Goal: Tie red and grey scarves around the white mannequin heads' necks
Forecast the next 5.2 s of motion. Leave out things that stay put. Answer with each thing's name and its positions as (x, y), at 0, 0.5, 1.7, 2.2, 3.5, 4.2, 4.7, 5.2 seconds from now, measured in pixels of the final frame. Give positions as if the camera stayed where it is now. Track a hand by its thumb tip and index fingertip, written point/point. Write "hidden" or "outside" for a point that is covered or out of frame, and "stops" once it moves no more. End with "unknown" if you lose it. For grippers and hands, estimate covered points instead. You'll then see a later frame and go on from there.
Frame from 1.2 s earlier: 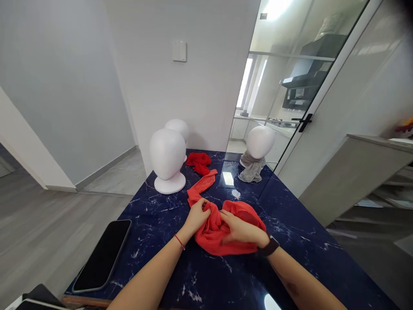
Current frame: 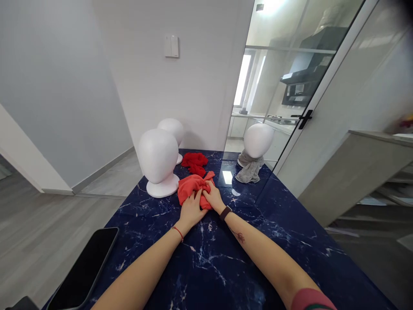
coral red scarf: (194, 188) (196, 184) (195, 179) (192, 184) stops
grey scarf: (249, 168) (249, 168) (248, 170) (237, 183) (213, 233) (221, 235) (228, 224) (213, 215)
white mannequin head: (257, 143) (257, 143) (257, 143) (253, 156) (217, 173) (236, 182) stops
left hand: (206, 206)/(202, 189) (202, 201)/(208, 187) (193, 190)/(198, 180) (200, 188)/(199, 179) (212, 211)/(219, 205) (217, 224)/(226, 220) (210, 215)/(212, 218) (189, 195)/(193, 192)
right hand: (204, 190)/(202, 184) (206, 190)/(204, 186) (252, 176)/(251, 175) (240, 185)/(236, 184) (241, 199)/(238, 185) (244, 220)/(237, 215) (257, 207)/(258, 213) (264, 202)/(265, 205)

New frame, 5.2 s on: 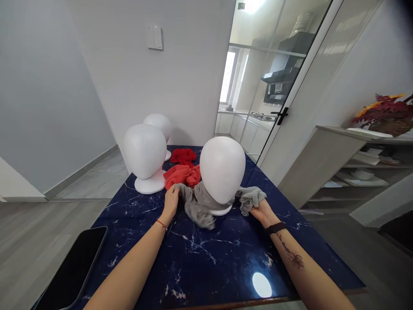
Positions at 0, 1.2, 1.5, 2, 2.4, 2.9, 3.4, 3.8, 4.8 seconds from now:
grey scarf: (203, 206) (204, 210) (206, 209) (205, 211) (206, 214) (206, 215) (206, 212) stops
left hand: (180, 189)/(184, 186) (203, 213)/(200, 203) (202, 212)/(205, 199) (199, 211)/(204, 197) (201, 213)/(204, 213) (203, 209)/(207, 212) (205, 216)/(199, 204) (205, 213)/(201, 208) (206, 216)/(206, 208)
right hand: (248, 190)/(249, 193) (235, 203)/(232, 202) (235, 202)/(233, 196) (235, 204)/(229, 204) (232, 207)/(225, 210) (227, 205)/(225, 205) (229, 202)/(229, 207) (225, 206)/(229, 203) unknown

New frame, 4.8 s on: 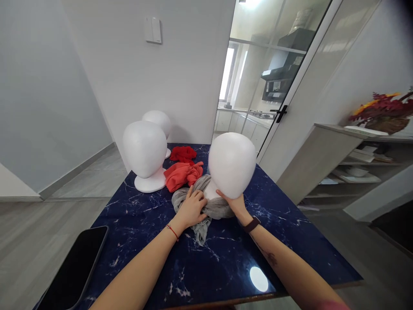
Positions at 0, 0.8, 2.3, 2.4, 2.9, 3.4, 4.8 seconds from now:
grey scarf: (207, 208) (218, 202) (195, 210) (195, 210) (195, 210) (195, 210) (183, 219)
white mannequin head: hidden (291, 164) (276, 174) (274, 178) (147, 207) (122, 203) (123, 200)
left hand: (208, 214)/(207, 206) (208, 202)/(203, 209) (227, 221)/(225, 192) (231, 226)/(223, 191) unknown

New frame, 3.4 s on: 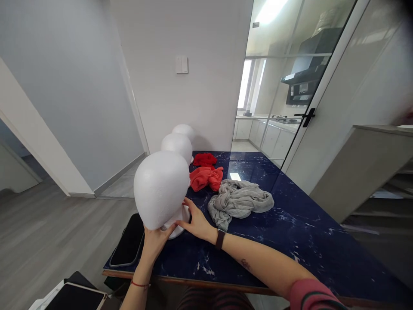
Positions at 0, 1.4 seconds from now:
grey scarf: (239, 201) (207, 207)
right hand: (179, 224)/(182, 199) (216, 211)/(211, 202)

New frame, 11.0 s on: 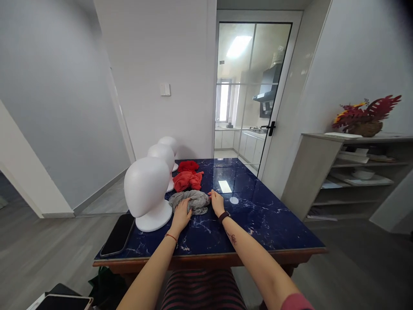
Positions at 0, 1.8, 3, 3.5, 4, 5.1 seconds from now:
grey scarf: (192, 201) (195, 205) (229, 196) stops
white mannequin head: (147, 191) (147, 191) hidden hidden (193, 181) (192, 181)
right hand: (214, 191)/(208, 196) (208, 198)/(209, 197) (230, 199)/(229, 193) (232, 193)/(230, 195) (237, 190)/(235, 192) (246, 190)/(246, 190)

